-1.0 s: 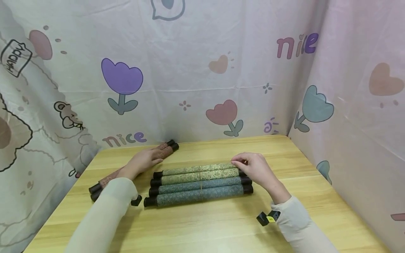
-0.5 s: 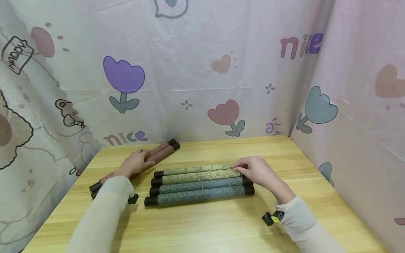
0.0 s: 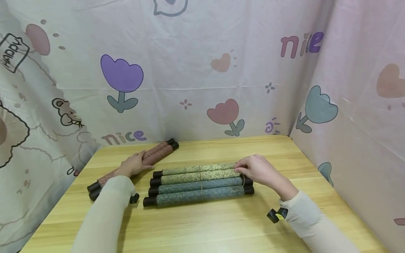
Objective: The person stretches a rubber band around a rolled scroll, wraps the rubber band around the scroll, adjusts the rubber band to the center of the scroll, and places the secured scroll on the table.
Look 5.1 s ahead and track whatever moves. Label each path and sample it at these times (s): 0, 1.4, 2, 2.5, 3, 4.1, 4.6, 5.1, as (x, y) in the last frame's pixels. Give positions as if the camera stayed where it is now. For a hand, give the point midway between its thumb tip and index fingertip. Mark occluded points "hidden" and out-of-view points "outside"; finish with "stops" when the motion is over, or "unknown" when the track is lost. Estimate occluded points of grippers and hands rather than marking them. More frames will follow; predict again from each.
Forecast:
reddish-brown rolled scroll: (134, 168) (138, 164) (150, 164) (163, 167) (173, 172) (185, 184) (189, 190) (188, 192)
yellow rubber band: (243, 179) (244, 179) (244, 172) (244, 165) (230, 166) (234, 179) (239, 178) (239, 178)
left hand: (144, 159) (146, 159) (158, 161) (170, 165) (180, 172) (188, 188) (194, 193) (196, 193)
right hand: (231, 172) (232, 173) (230, 172) (228, 169) (228, 162) (224, 160) (228, 149) (229, 146)

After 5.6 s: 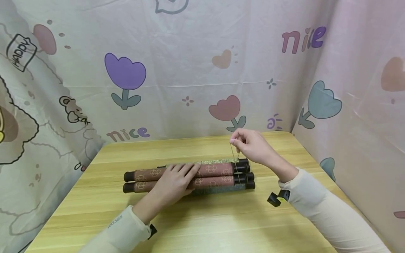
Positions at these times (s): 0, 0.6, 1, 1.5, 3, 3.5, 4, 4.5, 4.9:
reddish-brown rolled scroll: (185, 177) (179, 170) (182, 166) (182, 164) (182, 162) (181, 168) (181, 174) (183, 178) (187, 180)
yellow rubber band: (236, 163) (232, 154) (232, 146) (226, 138) (222, 132) (224, 142) (227, 150) (231, 154) (234, 157)
left hand: (193, 179) (185, 170) (183, 167) (182, 163) (185, 160) (186, 166) (188, 170) (193, 174) (198, 175)
right hand: (228, 142) (231, 143) (231, 140) (234, 141) (226, 147) (235, 145) (235, 146) (232, 151) (233, 156)

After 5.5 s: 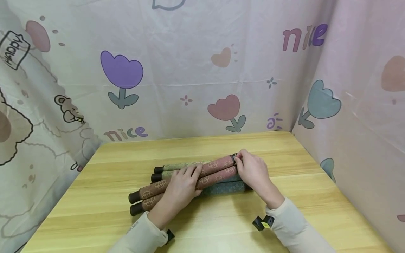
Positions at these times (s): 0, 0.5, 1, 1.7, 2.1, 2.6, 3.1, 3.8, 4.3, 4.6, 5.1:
reddish-brown rolled scroll: (187, 183) (189, 186) (186, 174) (185, 167) (185, 167) (181, 171) (182, 174) (186, 179) (187, 184) (189, 185) (195, 184)
yellow rubber band: (235, 162) (230, 157) (226, 152) (224, 145) (218, 147) (223, 155) (224, 161) (227, 170) hidden hidden hidden
left hand: (199, 180) (203, 183) (193, 170) (189, 165) (188, 165) (190, 169) (191, 172) (195, 179) (196, 184) (198, 187) (204, 187)
right hand: (233, 160) (223, 164) (220, 160) (224, 161) (218, 164) (225, 160) (226, 162) (226, 171) (223, 180) (222, 184) (224, 187)

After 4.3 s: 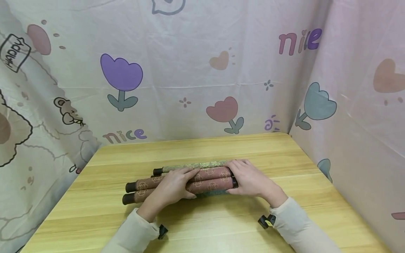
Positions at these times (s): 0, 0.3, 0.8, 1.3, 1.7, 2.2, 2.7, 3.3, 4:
reddish-brown rolled scroll: (186, 185) (188, 186) (194, 185) (202, 182) (210, 177) (214, 177) (209, 181) stops
yellow rubber band: hidden hidden hidden (241, 180) (248, 177) (250, 176) (244, 178) stops
left hand: (194, 185) (196, 187) (203, 187) (208, 185) (196, 180) (185, 179) (180, 185) stops
right hand: (222, 180) (221, 184) (222, 187) (229, 185) (235, 182) (238, 181) (233, 181) (238, 179) (235, 182)

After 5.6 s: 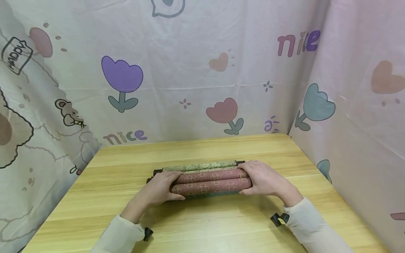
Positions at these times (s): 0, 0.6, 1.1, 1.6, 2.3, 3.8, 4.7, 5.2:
yellow rubber band: (242, 178) (240, 180) (239, 178) (237, 177) (238, 179) (235, 178) (235, 184) (233, 185)
right hand: (236, 181) (230, 183) (230, 180) (233, 178) (230, 182) (232, 179) (226, 186) (223, 187)

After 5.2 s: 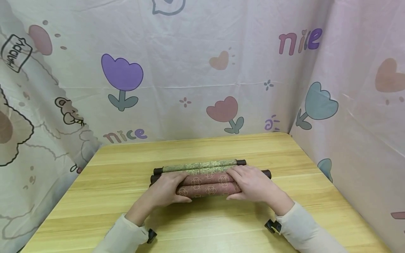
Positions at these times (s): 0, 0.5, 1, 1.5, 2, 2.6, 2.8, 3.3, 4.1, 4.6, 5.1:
right hand: (223, 186) (229, 183) (231, 180) (230, 182) (225, 185) (224, 186) (225, 185) (228, 185) (220, 190) (225, 188) (226, 188)

